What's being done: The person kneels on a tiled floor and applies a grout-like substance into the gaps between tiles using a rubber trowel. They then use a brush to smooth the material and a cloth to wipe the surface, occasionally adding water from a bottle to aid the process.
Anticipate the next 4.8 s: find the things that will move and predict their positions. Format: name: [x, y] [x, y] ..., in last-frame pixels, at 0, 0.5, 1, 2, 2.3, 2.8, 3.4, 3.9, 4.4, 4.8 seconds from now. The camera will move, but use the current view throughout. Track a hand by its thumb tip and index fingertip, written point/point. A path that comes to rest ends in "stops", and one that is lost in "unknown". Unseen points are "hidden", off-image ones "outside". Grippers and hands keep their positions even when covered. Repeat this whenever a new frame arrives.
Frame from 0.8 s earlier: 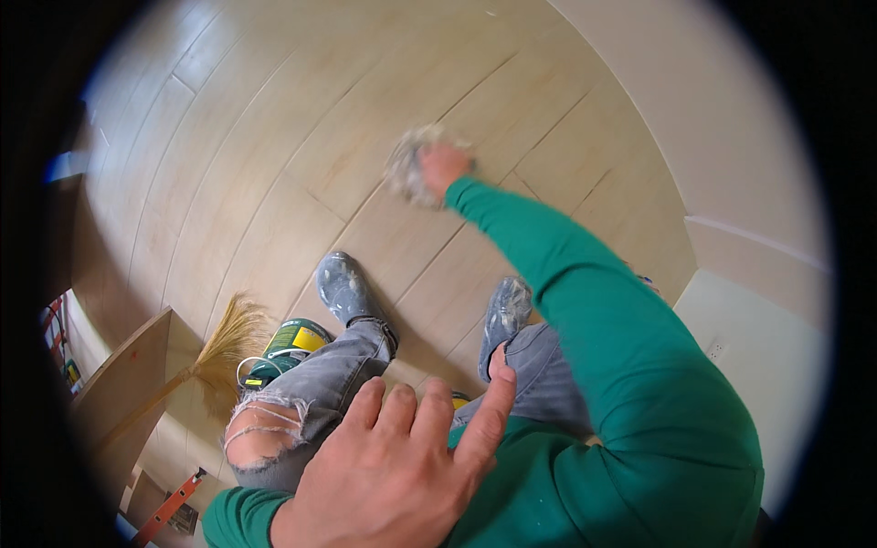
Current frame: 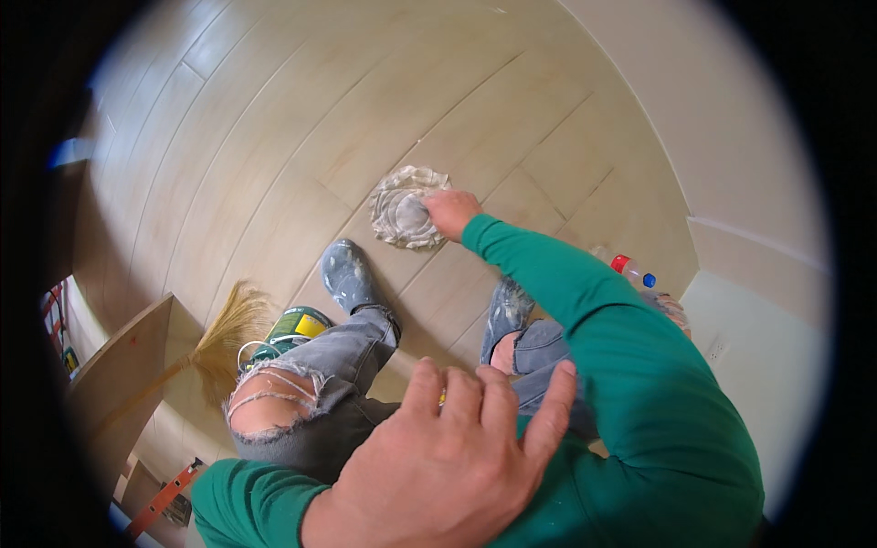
round off-white cloth rag: [411, 207] [412, 207] [407, 187] [412, 167] [413, 163] [397, 191] [384, 223] [349, 157] [352, 185] [358, 209]
left hand: [497, 425]/[551, 361] [501, 411]/[551, 361] [495, 431]/[538, 339] [495, 426]/[532, 328] [504, 426]/[541, 329] [501, 415]/[532, 318] [499, 419]/[533, 333] [478, 435]/[494, 346] [468, 429]/[485, 335] [467, 429]/[484, 336]
right hand: [429, 219]/[430, 210] [397, 211]/[415, 179] [401, 185]/[403, 153] [410, 174]/[418, 145] [410, 175]/[418, 144] [412, 175]/[414, 148] [388, 236]/[376, 213] [346, 191]/[337, 159] [345, 205]/[341, 165] [366, 219]/[351, 189]

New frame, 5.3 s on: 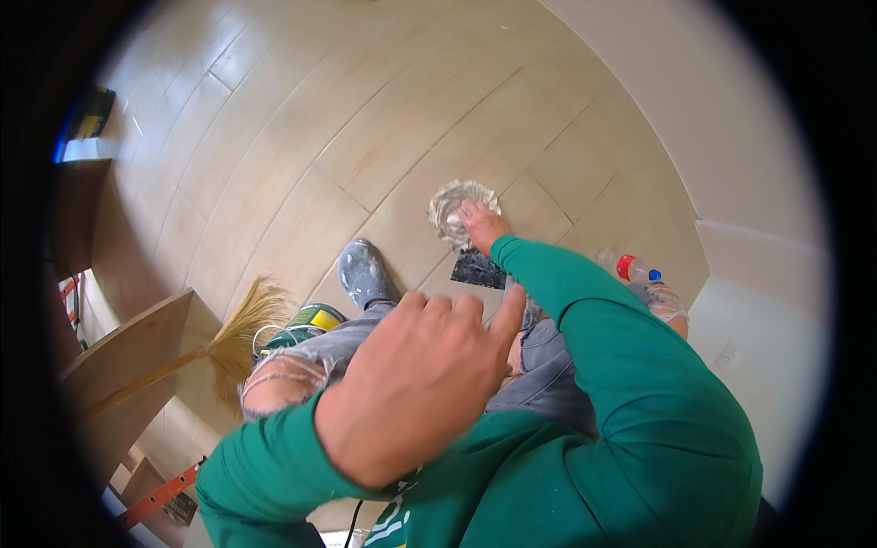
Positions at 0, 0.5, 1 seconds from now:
round off-white cloth rag: [463, 214] [603, 196] [693, 218]
left hand: [489, 372]/[505, 299] [509, 236]/[499, 166] [314, 310]/[291, 234]
right hand: [469, 227]/[462, 217] [620, 207]/[616, 196] [714, 229]/[709, 207]

